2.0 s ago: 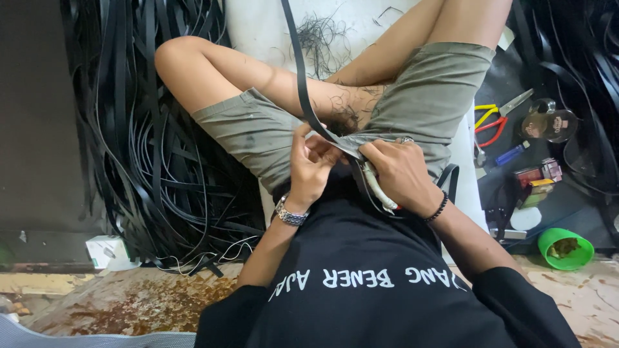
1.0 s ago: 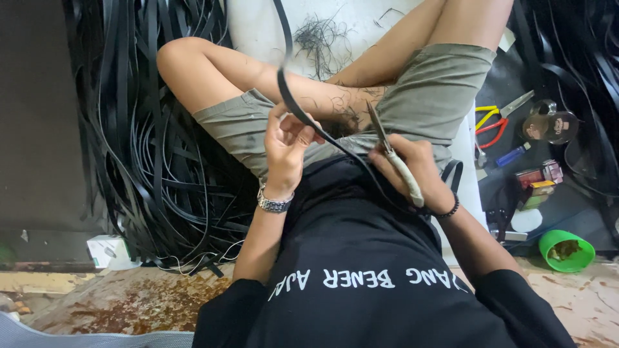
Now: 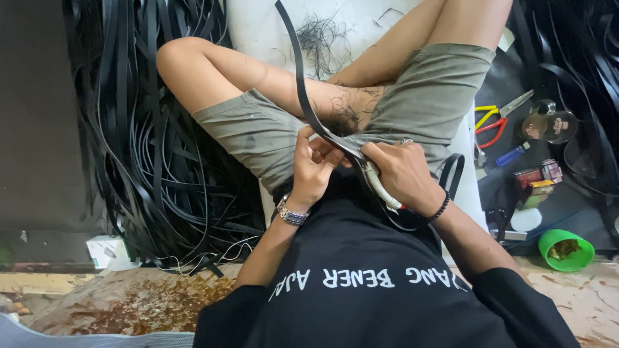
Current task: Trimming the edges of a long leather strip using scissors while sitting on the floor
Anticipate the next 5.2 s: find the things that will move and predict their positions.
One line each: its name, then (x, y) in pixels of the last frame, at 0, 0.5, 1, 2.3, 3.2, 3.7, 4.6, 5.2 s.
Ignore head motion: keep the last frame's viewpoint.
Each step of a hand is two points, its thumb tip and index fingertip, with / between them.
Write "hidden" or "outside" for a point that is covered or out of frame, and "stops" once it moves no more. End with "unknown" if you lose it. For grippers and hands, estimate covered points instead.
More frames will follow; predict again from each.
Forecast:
long black leather strip: (344, 150) (348, 151) (357, 166) (361, 170) (362, 174) (362, 186) (359, 192) (370, 203)
white-handled scissors: (369, 168) (379, 158) (396, 166) (383, 156) (375, 173) (371, 170) (372, 166) (378, 176)
left hand: (343, 151)/(325, 129) (345, 154)/(330, 128) (310, 127)/(293, 106) (341, 149)/(328, 128) (321, 128)/(301, 108) (338, 144)/(321, 123) (345, 150)/(330, 130) (311, 125)/(301, 107)
right hand: (372, 157)/(369, 162) (357, 159)/(365, 160) (380, 160)/(386, 152) (367, 157)/(373, 157) (368, 173)/(372, 162) (366, 166)/(370, 161) (365, 163)/(372, 162) (361, 174)/(365, 170)

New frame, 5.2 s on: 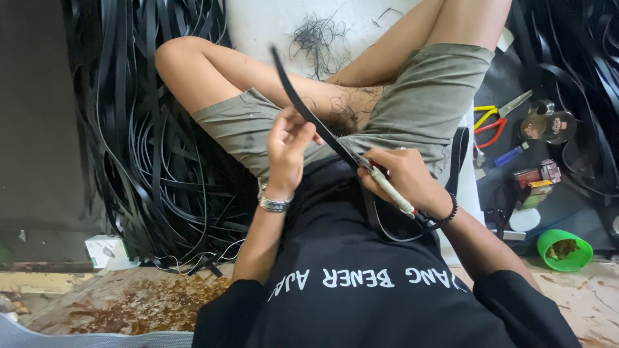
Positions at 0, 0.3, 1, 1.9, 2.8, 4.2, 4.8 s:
long black leather strip: (370, 203) (367, 198) (373, 213) (375, 218) (394, 212) (386, 195) (381, 191)
white-handled scissors: (378, 176) (402, 151) (375, 173) (375, 163) (379, 169) (375, 163) (370, 166)
left hand: (311, 125)/(301, 107) (293, 123)/(276, 104) (327, 141)/(311, 123) (339, 148)/(327, 129) (317, 134)/(302, 116) (314, 126)/(307, 111) (323, 135)/(315, 125)
right hand: (361, 174)/(365, 170) (385, 149)/(391, 146) (373, 164)/(372, 163) (371, 155)/(376, 155) (373, 160)/(368, 161) (360, 165)/(364, 163) (367, 155)/(367, 156)

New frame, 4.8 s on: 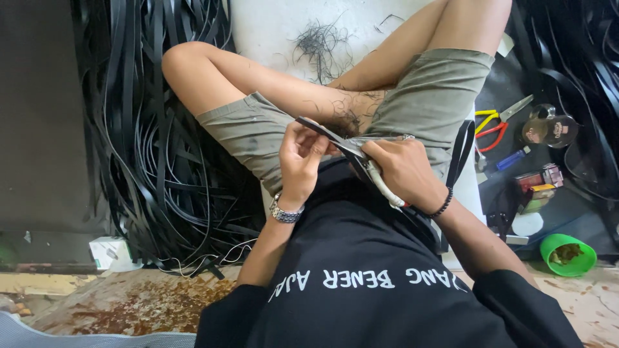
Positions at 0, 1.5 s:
white-handled scissors: (371, 168) (396, 138)
right hand: (369, 158)/(368, 159) (401, 151)/(406, 124)

